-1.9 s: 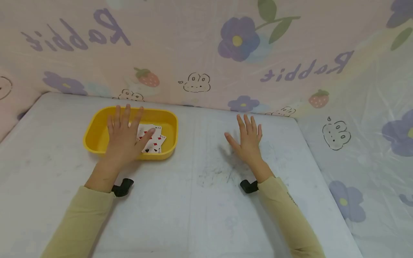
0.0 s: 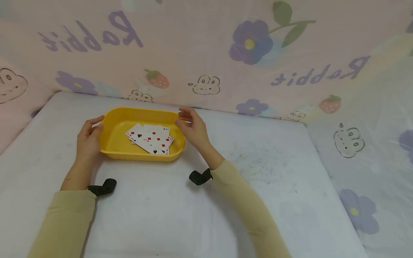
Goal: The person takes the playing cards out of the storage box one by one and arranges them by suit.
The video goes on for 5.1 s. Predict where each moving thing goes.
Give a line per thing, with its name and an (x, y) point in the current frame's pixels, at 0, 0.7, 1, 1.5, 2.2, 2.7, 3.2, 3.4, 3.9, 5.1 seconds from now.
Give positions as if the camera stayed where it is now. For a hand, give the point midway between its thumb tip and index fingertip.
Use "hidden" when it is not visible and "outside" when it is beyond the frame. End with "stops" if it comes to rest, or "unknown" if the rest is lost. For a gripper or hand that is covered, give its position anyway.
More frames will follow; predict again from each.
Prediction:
five of diamonds card: (156, 142) (157, 146) (152, 137) (155, 139) (162, 115) (190, 112) (202, 120) (203, 127) (203, 130) (203, 130)
right hand: (178, 115) (153, 130) (154, 137) (157, 131) (172, 108) (201, 106) (210, 114) (210, 119) (210, 122) (166, 113)

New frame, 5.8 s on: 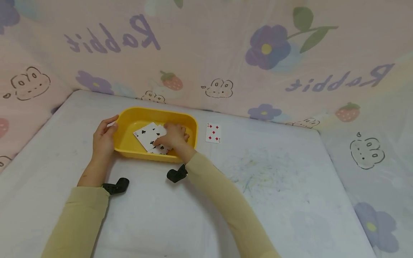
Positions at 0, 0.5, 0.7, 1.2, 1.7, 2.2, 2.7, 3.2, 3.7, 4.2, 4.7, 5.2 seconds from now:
eight of diamonds card: hidden (148, 132) (149, 132) (147, 131) (148, 132) (149, 134) (155, 129) (165, 115) (178, 120) (201, 133) (214, 149) (214, 156)
two of clubs card: (147, 138) (139, 144) stops
right hand: (160, 134) (154, 135) (149, 130) (145, 129) (147, 131) (152, 131) (161, 121) (173, 105) (185, 108) (208, 121) (219, 138) (219, 149)

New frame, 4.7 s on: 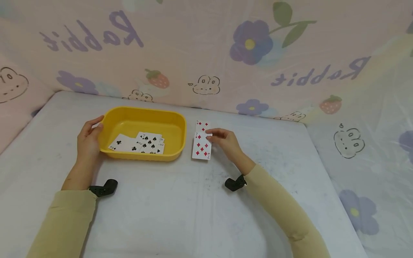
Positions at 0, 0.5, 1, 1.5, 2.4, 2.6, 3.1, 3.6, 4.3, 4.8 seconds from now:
eight of spades card: (150, 143) (150, 143) (150, 143) (150, 143) (150, 143) (150, 143) (149, 141) (151, 138) (160, 127) (160, 120)
right hand: (208, 135) (208, 146) (207, 147) (197, 134) (158, 121) (153, 127) (147, 140) (150, 140) (163, 122) (164, 113)

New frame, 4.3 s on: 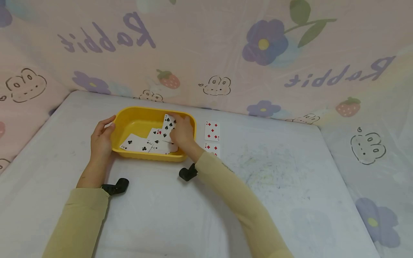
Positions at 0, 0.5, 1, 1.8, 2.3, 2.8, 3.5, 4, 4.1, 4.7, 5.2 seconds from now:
eight of spades card: (170, 128) (171, 121) (193, 118) (226, 125) (234, 132) stops
two of spades card: (163, 145) (163, 145) (163, 145) (163, 145) (163, 145) (163, 145) (163, 145) (163, 145) (163, 145) (163, 142) (164, 136)
right hand: (173, 122) (174, 113) (194, 109) (230, 117) (237, 125) (229, 120) (195, 112) (166, 120) (161, 124) (154, 138) (165, 137)

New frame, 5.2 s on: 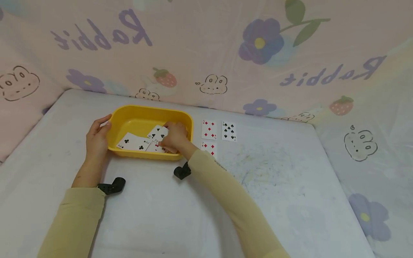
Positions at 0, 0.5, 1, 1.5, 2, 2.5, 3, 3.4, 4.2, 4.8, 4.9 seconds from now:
two of spades card: (161, 135) (165, 130) (169, 126) (192, 130) (214, 139) (228, 151) (230, 154) stops
right hand: (162, 136) (167, 118) (172, 114) (194, 120) (217, 130) (231, 142) (233, 147) (233, 145) (201, 125) (165, 118) (161, 118)

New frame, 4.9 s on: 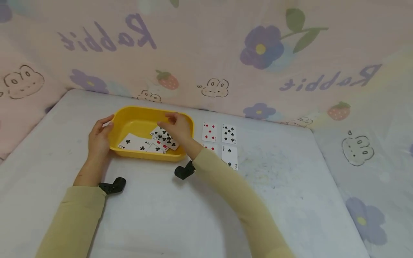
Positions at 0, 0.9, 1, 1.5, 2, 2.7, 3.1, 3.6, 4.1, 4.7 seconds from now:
six of spades card: (158, 132) (159, 131) (159, 130) (162, 128) (161, 123) (180, 119) (196, 129) (212, 152) (226, 175) (230, 184)
ten of clubs card: (167, 139) (167, 144) (167, 145) (168, 147) (161, 148) stops
right hand: (163, 119) (157, 129) (158, 129) (161, 128) (164, 113) (187, 108) (202, 119) (217, 142) (230, 165) (234, 177)

